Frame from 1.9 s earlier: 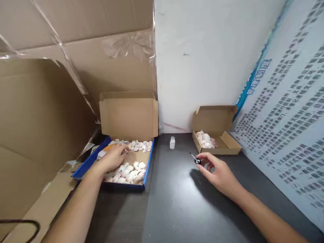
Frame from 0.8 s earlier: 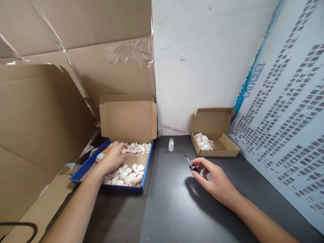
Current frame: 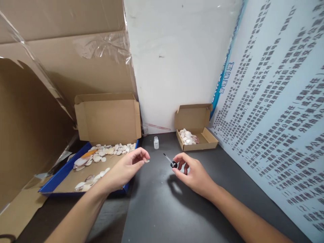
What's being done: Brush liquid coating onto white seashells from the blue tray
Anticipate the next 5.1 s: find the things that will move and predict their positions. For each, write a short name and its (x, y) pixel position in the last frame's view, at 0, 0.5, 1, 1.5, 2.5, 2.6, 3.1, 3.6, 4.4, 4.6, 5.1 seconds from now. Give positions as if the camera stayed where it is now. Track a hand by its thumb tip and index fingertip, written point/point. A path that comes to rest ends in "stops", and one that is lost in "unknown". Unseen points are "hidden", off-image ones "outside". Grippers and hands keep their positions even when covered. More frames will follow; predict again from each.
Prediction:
small white seashell: (147, 161) (163, 169) (163, 167) (160, 168) (163, 169) (163, 169) (164, 170) (164, 172) stops
black-capped applicator brush: (172, 163) (169, 170) (169, 168) (173, 161) (176, 165) (176, 165) (175, 143) (161, 127) (158, 130) (157, 131) (157, 134)
left hand: (149, 160)/(148, 161) (169, 173)/(165, 169) (166, 167)/(165, 171) (162, 164)/(159, 172) (167, 168)/(163, 172) (168, 168)/(163, 173) (168, 168)/(163, 174) (168, 172)/(163, 176) (169, 174)/(163, 177) stops
right hand: (175, 170)/(174, 164) (169, 178)/(167, 168) (168, 175)/(168, 170) (173, 167)/(173, 163) (178, 164)/(175, 162) (178, 165)/(176, 164) (176, 143)/(176, 140) (161, 129)/(158, 125) (157, 130)/(154, 128) (156, 132)/(153, 129) (156, 135)/(153, 134)

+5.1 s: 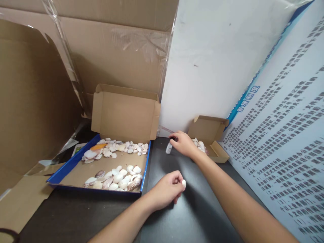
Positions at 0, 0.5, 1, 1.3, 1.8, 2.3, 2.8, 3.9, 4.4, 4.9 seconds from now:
small white seashell: (184, 183) (184, 184) (185, 183) (185, 184) (184, 181) (187, 182) (193, 182) (184, 173) stops
black-capped applicator brush: (172, 139) (173, 139) (178, 133) (180, 134) (182, 135) (192, 159) (193, 171) (189, 171) (191, 172) (190, 169)
left hand: (188, 185)/(181, 186) (189, 185)/(182, 187) (190, 185)/(183, 186) (190, 186)/(182, 186) (189, 183)/(180, 184) (190, 183)/(184, 186) (194, 182)/(193, 184) (184, 175)/(182, 175) (186, 176)/(183, 177) (183, 174)/(181, 174)
right hand: (172, 140)/(168, 138) (171, 139)/(169, 138) (176, 134)/(173, 132) (179, 134)/(176, 132) (182, 136)/(179, 134) (195, 159)/(192, 157) (194, 175)/(194, 172) unknown

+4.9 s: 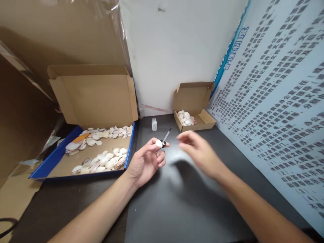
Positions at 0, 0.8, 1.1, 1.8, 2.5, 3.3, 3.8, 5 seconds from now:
small white seashell: (159, 144) (161, 148) (161, 148) (161, 151) (161, 152) (162, 152) (162, 152) (163, 155)
black-capped applicator brush: (165, 140) (177, 142) (174, 145) (177, 148) stops
left hand: (158, 146)/(157, 147) (164, 147)/(161, 150) (163, 149)/(159, 152) (165, 151)/(161, 155) (166, 151)/(161, 156) (167, 152)/(161, 156) (167, 152)/(162, 157) (168, 155)/(162, 160)
right hand: (174, 143)/(172, 138) (181, 143)/(182, 151) (176, 148)/(177, 152) (178, 146)/(183, 156) (178, 148)/(185, 157) (178, 150)/(184, 158) (178, 148)/(185, 157) (177, 150)/(186, 158)

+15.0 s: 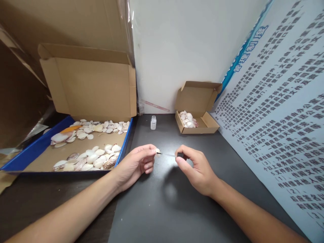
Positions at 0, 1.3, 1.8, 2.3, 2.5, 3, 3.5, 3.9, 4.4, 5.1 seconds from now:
small white seashell: (158, 152) (158, 152) (157, 152) (158, 154) (161, 160) (161, 160) (161, 163) stops
black-capped applicator brush: (174, 155) (173, 158) (176, 156) (175, 156) (177, 157) (179, 157) (177, 159) (178, 157) (177, 161) (176, 164)
left hand: (158, 150)/(156, 155) (158, 151)/(152, 157) (157, 151)/(156, 155) (160, 154)/(156, 158) (164, 159)/(159, 162) (163, 160)/(159, 164) (163, 163)/(159, 165) stops
right hand: (176, 158)/(179, 165) (174, 160)/(179, 167) (177, 156)/(183, 166) (175, 156)/(183, 165) (178, 157)/(185, 167) (179, 157)/(188, 166) (177, 159)/(185, 168) (177, 157)/(187, 166) (176, 160)/(186, 169) (176, 160)/(185, 170)

